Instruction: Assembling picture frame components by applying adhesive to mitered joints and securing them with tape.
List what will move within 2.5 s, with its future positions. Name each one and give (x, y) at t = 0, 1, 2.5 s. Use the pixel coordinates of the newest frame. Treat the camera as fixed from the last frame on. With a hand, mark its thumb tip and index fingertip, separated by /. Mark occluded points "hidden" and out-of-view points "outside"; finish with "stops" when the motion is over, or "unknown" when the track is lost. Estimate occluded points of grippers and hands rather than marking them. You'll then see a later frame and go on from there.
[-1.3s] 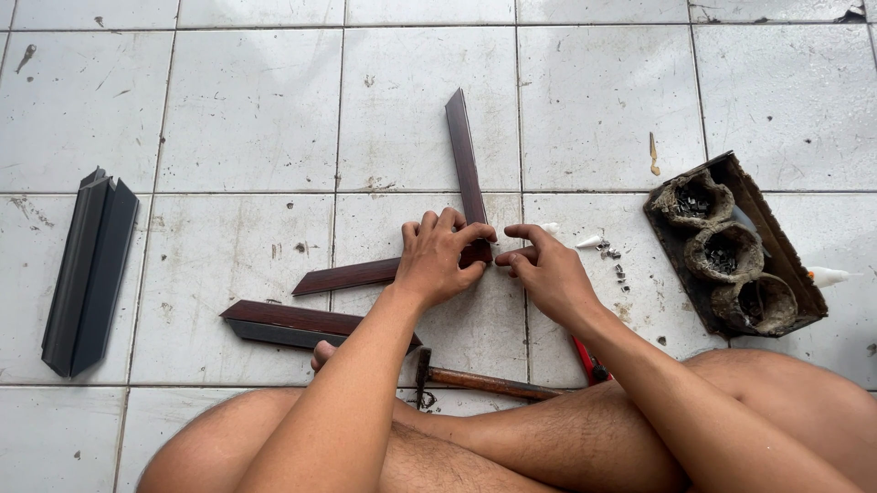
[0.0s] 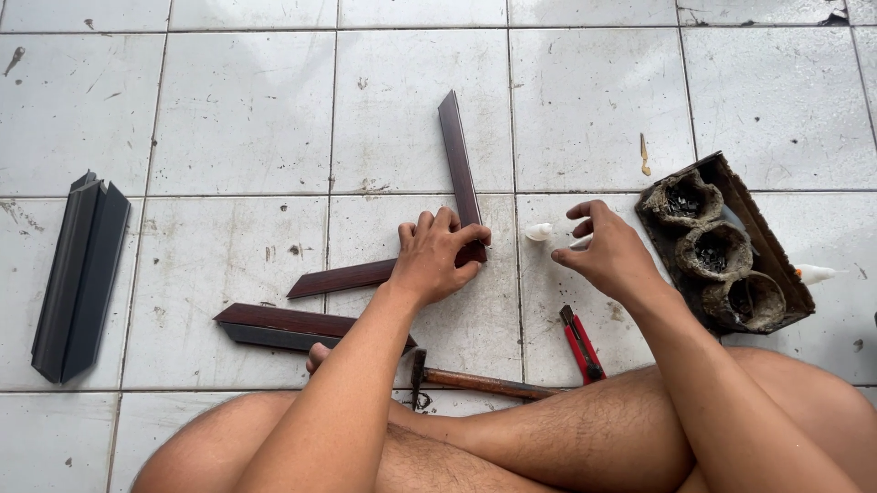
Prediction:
small white glue bottle: (539, 231) (515, 278) (511, 275)
right hand: (551, 257)/(574, 222) (520, 291)/(528, 282) (514, 289)/(527, 281)

